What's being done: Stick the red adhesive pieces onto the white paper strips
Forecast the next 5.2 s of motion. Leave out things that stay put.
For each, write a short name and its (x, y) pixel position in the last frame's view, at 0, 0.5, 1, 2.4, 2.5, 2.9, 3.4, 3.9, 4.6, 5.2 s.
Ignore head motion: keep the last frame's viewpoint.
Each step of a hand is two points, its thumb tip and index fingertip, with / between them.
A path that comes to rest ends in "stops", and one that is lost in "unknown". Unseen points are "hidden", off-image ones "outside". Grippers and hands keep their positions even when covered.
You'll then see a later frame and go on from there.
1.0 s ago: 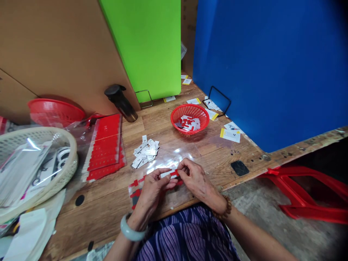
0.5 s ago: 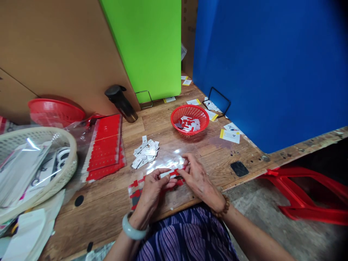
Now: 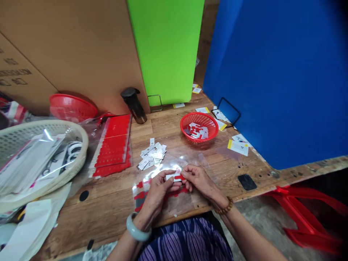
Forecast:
white paper strip: hidden hidden hidden (182, 180) (182, 180) (174, 172) (176, 172) (176, 172) (172, 171) (176, 177)
left hand: (177, 177)/(174, 172) (171, 176)/(169, 173) (171, 175)/(169, 173) (182, 183)/(179, 180) (183, 182)/(179, 180) (176, 174)/(172, 171) (179, 175)/(173, 170) (179, 174)/(174, 170) (173, 173)/(170, 169) (179, 181)/(177, 173)
right hand: (181, 172)/(183, 177) (169, 150)/(168, 149) (155, 157)/(154, 157) (186, 183)/(185, 175) (187, 182)/(185, 173) (196, 174)/(194, 174) (194, 174)/(191, 175) (193, 176)/(192, 180) stops

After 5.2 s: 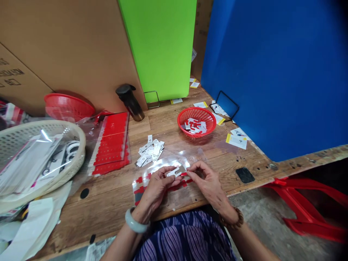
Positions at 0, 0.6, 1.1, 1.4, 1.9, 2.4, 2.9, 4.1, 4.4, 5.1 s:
red adhesive piece: (184, 174) (180, 174) (180, 174) (180, 174) (180, 174) (177, 174) (178, 173) (179, 172) (177, 170) hidden
left hand: (177, 176)/(174, 168) (180, 179)/(177, 168) (180, 178)/(177, 168) (179, 178)/(176, 169) (181, 178)/(177, 169) (179, 173)/(174, 168) (179, 174)/(174, 169) (177, 175)/(173, 170) (174, 170)/(170, 166) (170, 172)/(168, 169)
right hand: (189, 171)/(190, 173) (185, 171)/(185, 174) (185, 171)/(185, 172) (185, 171)/(185, 173) (185, 171)/(185, 172) (182, 173)/(182, 177) (184, 170)/(182, 173) (183, 166)/(181, 166) (179, 164)/(180, 168) (161, 148)/(155, 147)

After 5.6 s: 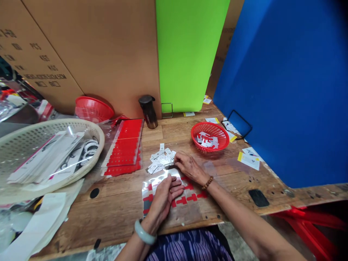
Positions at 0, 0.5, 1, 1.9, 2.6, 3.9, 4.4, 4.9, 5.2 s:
white paper strip: (170, 166) (186, 183) (189, 190) (190, 180) (189, 180) (188, 187) (189, 188) (188, 188) (186, 186)
red adhesive piece: hidden hidden hidden (201, 195) (202, 196) (193, 189) stops
left hand: (172, 174)/(177, 178) (185, 185)/(185, 183) (194, 190)/(192, 192) (194, 183)/(190, 180) (193, 182)/(190, 178) (190, 190)/(190, 184) (191, 189)/(192, 184) (192, 190)/(190, 184) (193, 188)/(188, 183)
right hand: (178, 162)/(177, 165) (195, 186)/(190, 178) (199, 195)/(195, 190) (207, 193)/(206, 196) (208, 199)/(209, 204) (199, 187)/(199, 189) (199, 187)/(199, 190) (198, 187)/(198, 189) (197, 189)/(196, 191)

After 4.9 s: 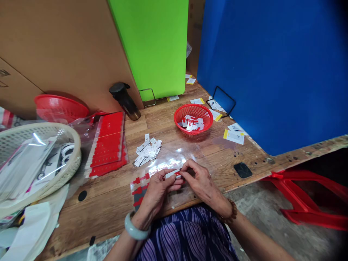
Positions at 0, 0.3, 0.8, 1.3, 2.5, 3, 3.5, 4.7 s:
white paper strip: (173, 174) (171, 173) (172, 174) (172, 174) (186, 138) hidden hidden hidden
white paper strip: hidden hidden hidden hidden hidden hidden (159, 142) (169, 173)
red adhesive piece: (178, 174) (177, 173) (178, 173) (177, 173) (190, 140) hidden hidden hidden
left hand: (177, 176)/(176, 170) (177, 174)/(174, 169) (177, 175)/(173, 170) (177, 176)/(174, 171) (168, 174)/(168, 168) (172, 175)/(170, 168) (167, 169)/(167, 167) (169, 177)/(168, 176)
right hand: (183, 171)/(183, 173) (182, 174)/(181, 176) (184, 171)/(183, 174) (183, 171)/(182, 173) (191, 142)/(192, 145) (154, 143)/(156, 143) (155, 139)/(160, 141) (173, 173)/(170, 167)

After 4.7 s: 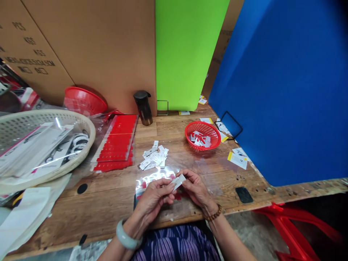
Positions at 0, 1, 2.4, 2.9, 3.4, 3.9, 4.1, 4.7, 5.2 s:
white paper strip: (177, 182) (172, 173) (172, 174) (173, 182) stops
red adhesive piece: hidden (184, 175) (185, 175) (178, 183) stops
left hand: (177, 186)/(175, 185) (175, 173)/(172, 172) (174, 178)/(172, 172) (176, 188)/(174, 178) (177, 188)/(176, 178) (180, 187)/(176, 179) stops
right hand: (182, 182)/(178, 177) (189, 173)/(187, 174) (189, 174)/(191, 176) (183, 180)/(184, 182) stops

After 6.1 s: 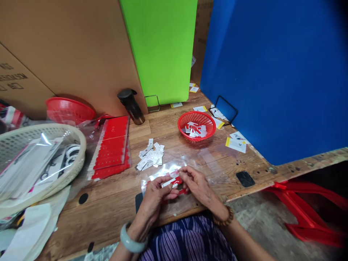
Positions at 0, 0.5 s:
white paper strip: (170, 181) (170, 191)
red adhesive piece: (177, 180) (177, 192)
left hand: (176, 185)/(172, 178) (178, 192)/(175, 187)
right hand: (180, 174)/(178, 175) (176, 184)/(179, 190)

